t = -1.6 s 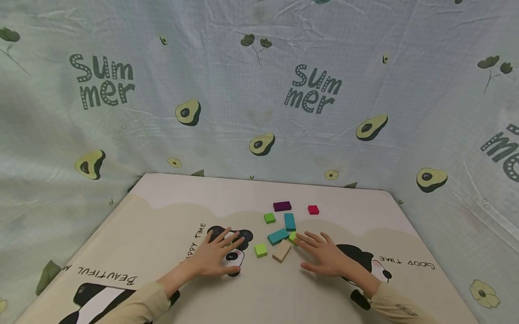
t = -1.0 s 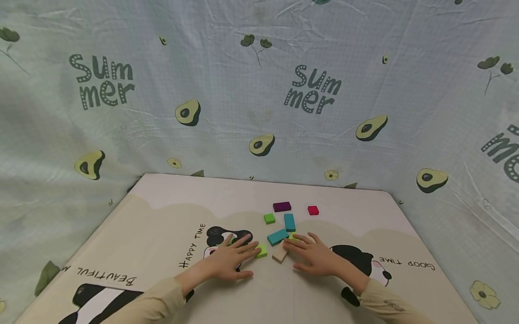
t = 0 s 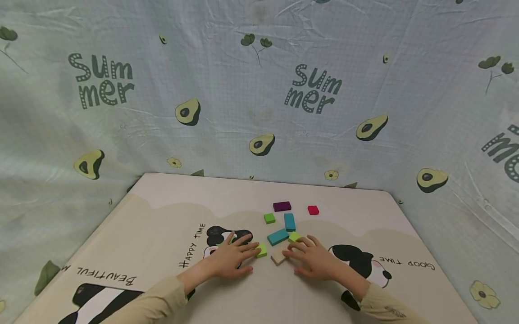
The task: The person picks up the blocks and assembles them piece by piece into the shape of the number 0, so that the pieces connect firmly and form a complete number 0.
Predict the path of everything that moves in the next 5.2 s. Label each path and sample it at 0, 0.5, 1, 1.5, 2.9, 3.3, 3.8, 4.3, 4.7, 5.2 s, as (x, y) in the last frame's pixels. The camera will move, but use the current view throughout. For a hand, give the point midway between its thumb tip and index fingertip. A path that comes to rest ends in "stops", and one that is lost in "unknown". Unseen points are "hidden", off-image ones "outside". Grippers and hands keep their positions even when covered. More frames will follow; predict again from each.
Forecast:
plain wooden rectangular block: (281, 257) (281, 262) (280, 266) stops
lime green square block: (262, 250) (262, 250) (262, 250) (262, 253) (264, 261) stops
left hand: (254, 258) (254, 258) (256, 256) (258, 253) (262, 262) (261, 261) (256, 268) stops
right hand: (284, 262) (284, 274) (282, 280) (283, 275) (284, 274) (284, 273) (287, 273) (287, 273) (291, 258) (291, 241)

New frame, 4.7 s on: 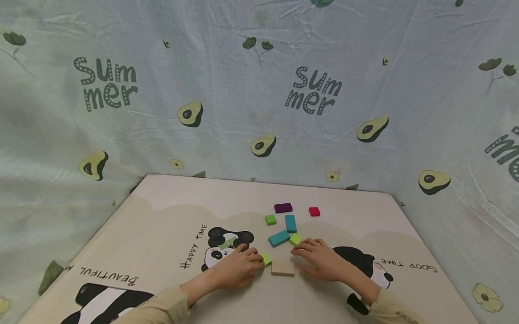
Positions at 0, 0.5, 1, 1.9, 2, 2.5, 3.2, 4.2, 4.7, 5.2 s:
lime green square block: (296, 239) (295, 241) (295, 243) (302, 260) stops
right hand: (292, 260) (292, 243) (291, 244) (299, 262) (299, 263) (298, 267) (296, 266) (295, 262) (297, 239) (293, 222)

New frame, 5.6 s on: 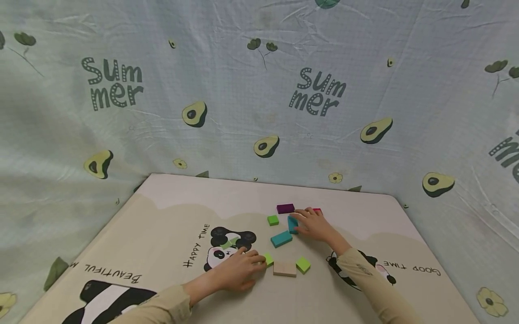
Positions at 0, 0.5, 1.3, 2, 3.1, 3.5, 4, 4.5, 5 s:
teal rectangular block: (293, 225) (293, 225) (296, 228) (302, 235) (306, 246) stops
left hand: (260, 274) (260, 273) (259, 273) (259, 273) (260, 273) (260, 273) (260, 274) (260, 273) (262, 263)
right hand: (289, 222) (287, 225) (291, 228) (297, 236) (300, 248) stops

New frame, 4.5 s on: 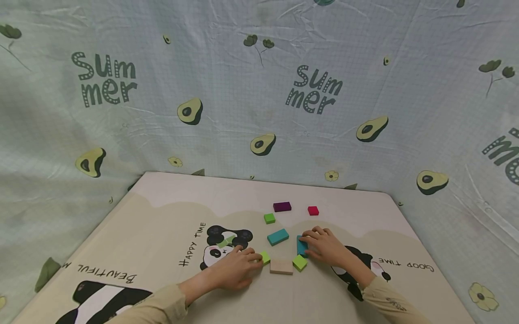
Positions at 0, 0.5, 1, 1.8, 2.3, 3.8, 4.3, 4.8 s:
teal rectangular block: (278, 237) (278, 237) (279, 237) (279, 238) (276, 238) (261, 240) stops
left hand: (256, 272) (258, 262) (269, 246) (278, 240) (274, 239) (259, 243) stops

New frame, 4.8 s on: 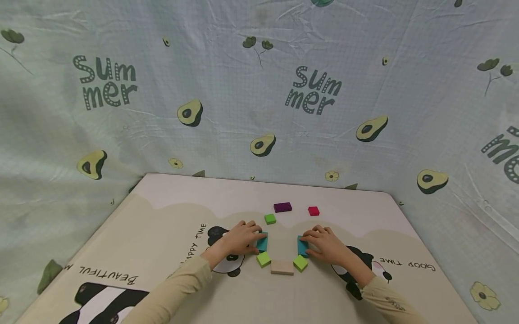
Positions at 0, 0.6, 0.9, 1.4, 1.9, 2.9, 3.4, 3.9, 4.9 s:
red square block: (314, 211) (314, 211) (314, 211) (314, 211) (313, 211) (312, 211) (311, 214) (308, 221) (302, 229)
right hand: (299, 245) (300, 246) (300, 245) (307, 231) (310, 216) (308, 212) (308, 214) (306, 221) (301, 229)

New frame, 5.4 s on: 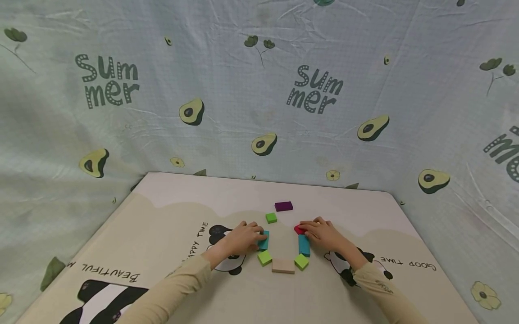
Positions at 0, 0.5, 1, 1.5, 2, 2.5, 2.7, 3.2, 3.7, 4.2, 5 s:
left hand: (260, 243) (260, 243) (260, 244) (260, 244) (260, 243) (261, 243) (263, 242) (266, 227) (267, 221) (268, 222) (266, 228)

